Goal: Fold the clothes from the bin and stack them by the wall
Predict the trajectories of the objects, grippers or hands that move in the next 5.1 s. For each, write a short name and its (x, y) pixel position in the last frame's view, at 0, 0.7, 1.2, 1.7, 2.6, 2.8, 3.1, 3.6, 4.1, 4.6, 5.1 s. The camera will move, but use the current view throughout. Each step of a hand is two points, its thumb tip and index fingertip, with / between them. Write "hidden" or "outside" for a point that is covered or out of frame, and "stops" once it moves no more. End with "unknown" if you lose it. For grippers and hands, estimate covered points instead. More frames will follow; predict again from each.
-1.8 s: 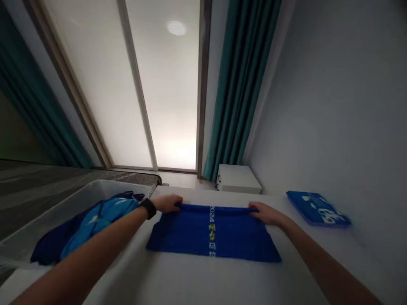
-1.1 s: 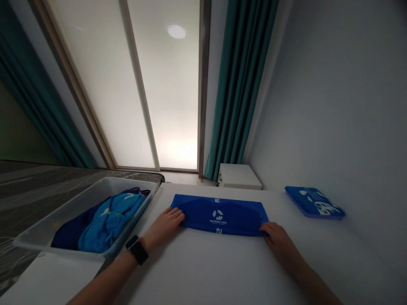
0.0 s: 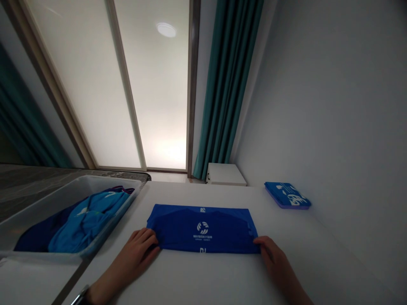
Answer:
left hand: (157, 246)/(158, 248) (186, 226)/(187, 210) (160, 214)/(162, 205) (149, 209)/(154, 209) (138, 246)/(137, 252) (137, 246)/(136, 252) (144, 236)/(149, 236) (166, 217)/(168, 215) (158, 219)/(158, 222) (160, 214)/(160, 218) (160, 216)/(161, 219)
right hand: (263, 245)/(255, 243) (213, 223)/(213, 211) (213, 225)/(213, 212) (209, 225)/(208, 212) (149, 264)/(144, 242) (149, 264)/(144, 242) (170, 244)/(163, 230) (230, 217)/(228, 214) (237, 218)/(237, 221) (237, 214)/(238, 217) (234, 217)/(234, 217)

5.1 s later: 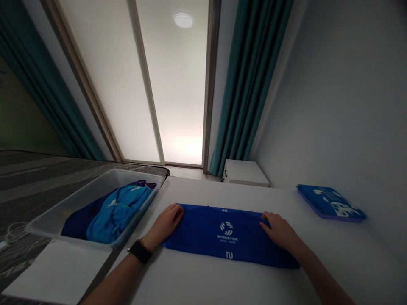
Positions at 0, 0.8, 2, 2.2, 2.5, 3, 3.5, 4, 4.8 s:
royal blue T-shirt with white logo: (227, 233) (227, 233) (223, 231) (219, 231) (218, 231) (218, 231) (221, 233) stops
left hand: (182, 213)/(183, 216) (203, 208)/(201, 209) (198, 208)/(196, 210) (196, 207)/(193, 210) (196, 207)/(193, 210) (194, 206)/(193, 209) (221, 236)/(224, 217) (212, 228)/(211, 210) (235, 249)/(235, 225)
right hand: (261, 221)/(261, 221) (249, 213)/(248, 216) (269, 226)/(263, 221) (273, 227)/(264, 220) (269, 226)/(261, 219) (272, 225)/(262, 218) (233, 231)/(231, 215) (238, 230)/(240, 214) (239, 230)/(240, 214)

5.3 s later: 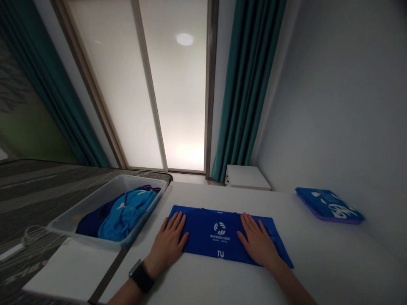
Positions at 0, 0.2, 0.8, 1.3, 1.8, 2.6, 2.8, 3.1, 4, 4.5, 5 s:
left hand: (188, 232)/(187, 216) (185, 232)/(183, 216) (186, 220)/(183, 208) (183, 220)/(184, 207) (172, 227)/(179, 212) (173, 225)/(180, 211) (173, 225)/(179, 211) (174, 222)/(179, 210) (220, 240)/(220, 220) (218, 240)/(220, 220) (223, 237)/(225, 220)
right hand: (238, 232)/(241, 216) (238, 232)/(241, 217) (238, 233)/(240, 217) (233, 230)/(235, 215) (177, 225)/(179, 212) (196, 222)/(203, 209) (206, 222)/(212, 209) (221, 222)/(227, 209) (240, 229)/(243, 215) (253, 228)/(255, 215) (256, 227)/(258, 215)

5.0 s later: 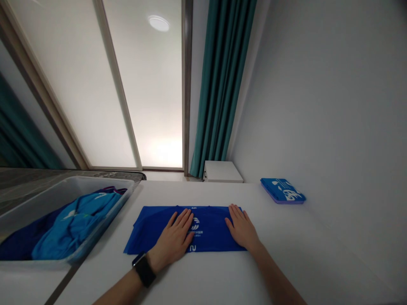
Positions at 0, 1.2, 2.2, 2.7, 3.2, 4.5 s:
left hand: (195, 233)/(197, 215) (227, 222)/(227, 209) (197, 224)/(199, 208) (182, 228)/(191, 212) (181, 248)/(197, 225) (192, 254)/(202, 229)
right hand: (227, 218)/(229, 206) (239, 220)/(236, 208) (235, 232)/(235, 216) (230, 230)/(235, 215) (215, 232)/(222, 216) (200, 203)/(202, 193)

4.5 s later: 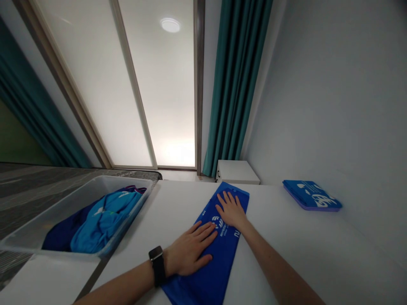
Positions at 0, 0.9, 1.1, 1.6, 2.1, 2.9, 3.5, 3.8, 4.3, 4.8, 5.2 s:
left hand: (212, 260)/(222, 234) (211, 214)/(213, 202) (210, 212)/(211, 202) (207, 211)/(209, 200) (207, 211)/(209, 200) (203, 210)/(205, 199) (205, 212)/(205, 198) (212, 236)/(214, 217) (212, 247)/(216, 223) (213, 265)/(213, 265) (209, 296)/(213, 281)
right hand: (217, 205)/(218, 194) (217, 206)/(216, 196) (217, 206)/(216, 196) (212, 203)/(210, 194) (213, 198)/(213, 190) (209, 209)/(212, 196) (204, 253)/(210, 226) (208, 265)/(215, 233) (210, 265)/(216, 234) (215, 264)/(216, 236) (223, 299)/(216, 270)

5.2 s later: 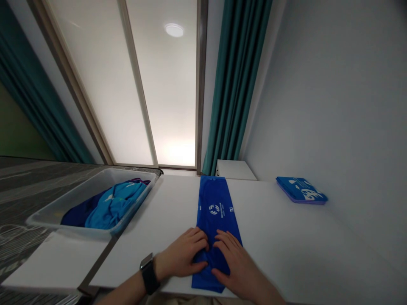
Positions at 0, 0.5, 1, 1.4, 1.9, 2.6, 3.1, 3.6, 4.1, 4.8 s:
royal blue T-shirt with white logo: (216, 217) (216, 218) (216, 217) (217, 216) (216, 213) (217, 203) (216, 203) stops
left hand: (205, 265)/(208, 253) (209, 297)/(206, 283) (210, 274)/(208, 276) (216, 263)/(215, 251) (211, 240)/(211, 248) (210, 207)/(210, 214) (202, 204)/(200, 196) (200, 227)/(203, 210) (200, 219)/(203, 220) (197, 205)/(199, 203)
right hand: (217, 268)/(212, 246) (219, 278)/(217, 280) (221, 289)/(216, 283) (224, 264)/(219, 261) (221, 238)/(219, 237) (224, 212)/(225, 216) (220, 204)/(219, 206) (221, 201)/(220, 203) (219, 198)/(218, 199) (214, 197)/(215, 199)

